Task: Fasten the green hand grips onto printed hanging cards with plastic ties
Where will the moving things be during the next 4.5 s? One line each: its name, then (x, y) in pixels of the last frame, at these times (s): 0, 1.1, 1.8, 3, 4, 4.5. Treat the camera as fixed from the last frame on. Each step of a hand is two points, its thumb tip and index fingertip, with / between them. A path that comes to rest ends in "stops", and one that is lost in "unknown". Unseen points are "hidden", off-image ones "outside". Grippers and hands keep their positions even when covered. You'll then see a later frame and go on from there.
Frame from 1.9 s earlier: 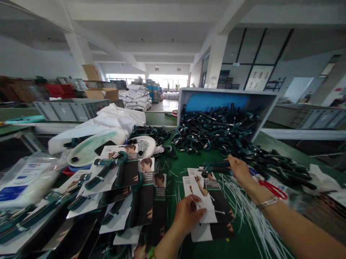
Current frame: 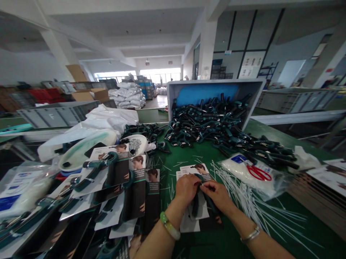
dark green hand grip: (200, 190) (200, 189) (200, 189) (199, 186) (200, 181) (200, 180)
printed hanging card: (199, 198) (199, 198) (199, 198) (199, 198) (197, 191) (197, 191)
left hand: (199, 183)/(202, 182) (199, 183)/(202, 183) (199, 183)/(201, 183) (199, 184)/(203, 185) (200, 181)/(195, 177) (200, 180)/(198, 178)
right hand: (202, 186)/(202, 189) (202, 187)/(203, 191) (203, 188)/(204, 192) (198, 181)/(198, 180) (202, 186)/(200, 190) (202, 189)/(201, 193)

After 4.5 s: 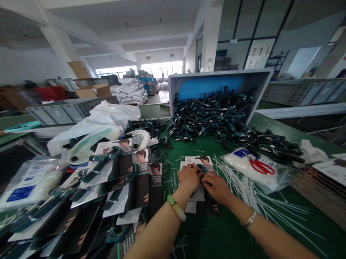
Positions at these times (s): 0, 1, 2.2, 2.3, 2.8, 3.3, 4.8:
dark green hand grip: (202, 174) (200, 178) (198, 180) (198, 180) (198, 180) (198, 180) (195, 178)
white plastic zip tie: hidden (199, 189) (196, 186) (196, 187) (197, 186) (200, 187) (190, 188)
white plastic zip tie: (202, 176) hidden hidden hidden hidden hidden (194, 172)
left hand: (202, 174)/(200, 172) (200, 190)/(199, 187) (192, 187)/(195, 186) (192, 187)/(195, 186) (193, 188)/(197, 186) (197, 188)/(201, 186) (189, 188)/(189, 181)
right hand: (204, 182)/(203, 187) (202, 190)/(198, 186) (199, 185)/(199, 184) (199, 185)/(199, 184) (201, 185)/(198, 185) (201, 189)/(198, 181) (196, 196)/(194, 199)

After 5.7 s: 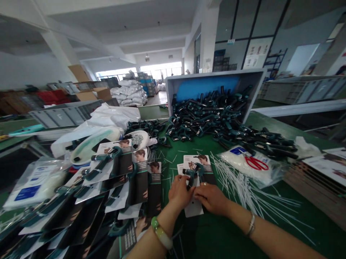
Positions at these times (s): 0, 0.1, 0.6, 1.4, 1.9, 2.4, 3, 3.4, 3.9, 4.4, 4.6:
dark green hand grip: (196, 176) (196, 176) (197, 178) (200, 175) (201, 176) (199, 177) (199, 178) (200, 179) (202, 179) (91, 160) (90, 163)
printed hanging card: (199, 181) (200, 182) (201, 184) (202, 183) (203, 184) (200, 184) (202, 185) (202, 186) (204, 184) (100, 163) (92, 165)
red-handled scissors: (254, 163) (254, 163) (252, 158) (215, 183) (216, 182) (222, 190) (209, 188) (207, 183) (241, 161) (251, 161) (254, 161)
white plastic zip tie: (192, 189) (193, 188) (195, 185) (198, 181) (199, 181) (191, 185) (193, 186) (193, 186) hidden hidden hidden
left hand: (192, 188)/(190, 180) (193, 188)/(189, 180) (193, 188)/(188, 178) (197, 182)/(198, 184) (197, 182)/(198, 184) (184, 173)/(184, 173) (192, 185)/(189, 184) (192, 184)/(190, 183) (191, 187)/(189, 181) (66, 174)/(66, 172) (70, 181)/(70, 179)
right hand: (195, 196)/(195, 199) (205, 183)/(204, 185) (245, 159)/(250, 161) (224, 184)/(214, 175) (223, 182)/(211, 176) (219, 195)/(216, 188) (208, 198)/(206, 189) (211, 195)/(205, 185) (237, 166)/(237, 160) (241, 162)/(240, 157) (230, 171)/(228, 165)

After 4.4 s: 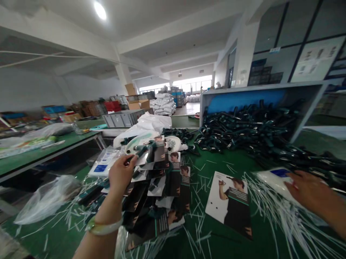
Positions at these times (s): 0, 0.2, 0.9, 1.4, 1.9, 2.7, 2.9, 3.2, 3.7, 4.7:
dark green hand grip: (145, 153) (141, 156) (149, 159) (154, 157) stops
printed hanging card: (149, 156) (141, 158) (155, 160) (158, 158) stops
printed hanging card: (229, 202) (229, 202) (229, 202) (232, 200) (227, 192) (219, 179) (219, 178) (221, 179) (223, 181) (225, 191)
white plastic zip tie: hidden hidden hidden (272, 203) (250, 206) (236, 180) (236, 180) (235, 179) (229, 183) hidden
left hand: (135, 158)/(132, 157) (132, 164)/(130, 164) (156, 171)/(154, 167) (228, 206)/(212, 184) unknown
right hand: (285, 185)/(283, 179) (269, 191)/(266, 184) (271, 196)/(268, 198) (273, 189)/(274, 194) (253, 189)/(255, 195) (250, 176)/(254, 183) (250, 175)/(254, 182) (251, 175)/(254, 181) (235, 182)/(236, 184) unknown

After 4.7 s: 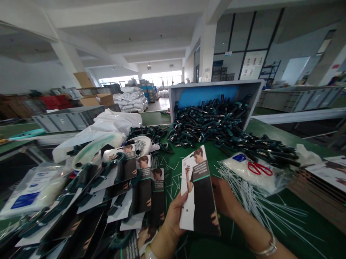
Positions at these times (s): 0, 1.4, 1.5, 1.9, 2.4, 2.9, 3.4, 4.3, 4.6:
printed hanging card: (198, 192) (206, 190) (207, 189) (207, 190) (203, 192) (202, 190) (195, 179) stops
white plastic zip tie: hidden (201, 183) (201, 182) (205, 180) (201, 185) (199, 183) (192, 172) stops
white plastic zip tie: hidden hidden hidden hidden hidden (242, 187) (209, 202) (201, 194) (198, 193)
left hand: (189, 193)/(194, 183) (195, 192)/(194, 180) (195, 192)/(194, 179) (200, 192)/(198, 180) (197, 196)/(194, 182) (196, 200)/(188, 185) (194, 198)/(187, 183) (189, 191)/(187, 182) (190, 190)/(188, 181)

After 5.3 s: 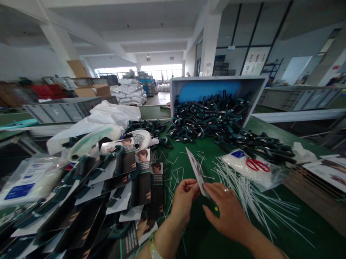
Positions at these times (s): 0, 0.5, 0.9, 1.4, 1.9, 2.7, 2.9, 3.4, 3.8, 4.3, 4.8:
printed hanging card: (197, 173) (204, 178) (196, 183) (195, 183) (190, 175) (189, 170) (190, 170) (196, 172) (197, 174) (201, 178) (199, 186)
dark green hand grip: hidden hidden hidden hidden hidden hidden hidden hidden (181, 132) (204, 160) (199, 186)
white plastic zip tie: hidden hidden hidden hidden hidden (186, 165) (187, 164) (193, 167) (194, 169) (199, 173) hidden
white plastic zip tie: (195, 186) (204, 178) (205, 194) (203, 194) (194, 187) (192, 181) (194, 180) (197, 185) (200, 188) (204, 191) (203, 202)
left hand: (200, 185)/(195, 183) (206, 174)/(209, 173) (212, 187)/(207, 190) (203, 182)/(196, 183) (192, 187)/(192, 185) (185, 180)/(186, 181) (181, 174)/(180, 174) (189, 178)/(183, 172) (190, 183)/(187, 175) (193, 189)/(189, 178) (185, 199)/(186, 183)
right hand: (207, 201)/(203, 186) (219, 184)/(214, 183) (216, 188)/(213, 182) (208, 200)/(204, 189) (201, 195)/(193, 189) (197, 189)/(191, 183) (198, 188)/(193, 183) (187, 138)/(186, 133) (184, 132)/(182, 132) (211, 156)/(214, 158) (209, 189)/(207, 187)

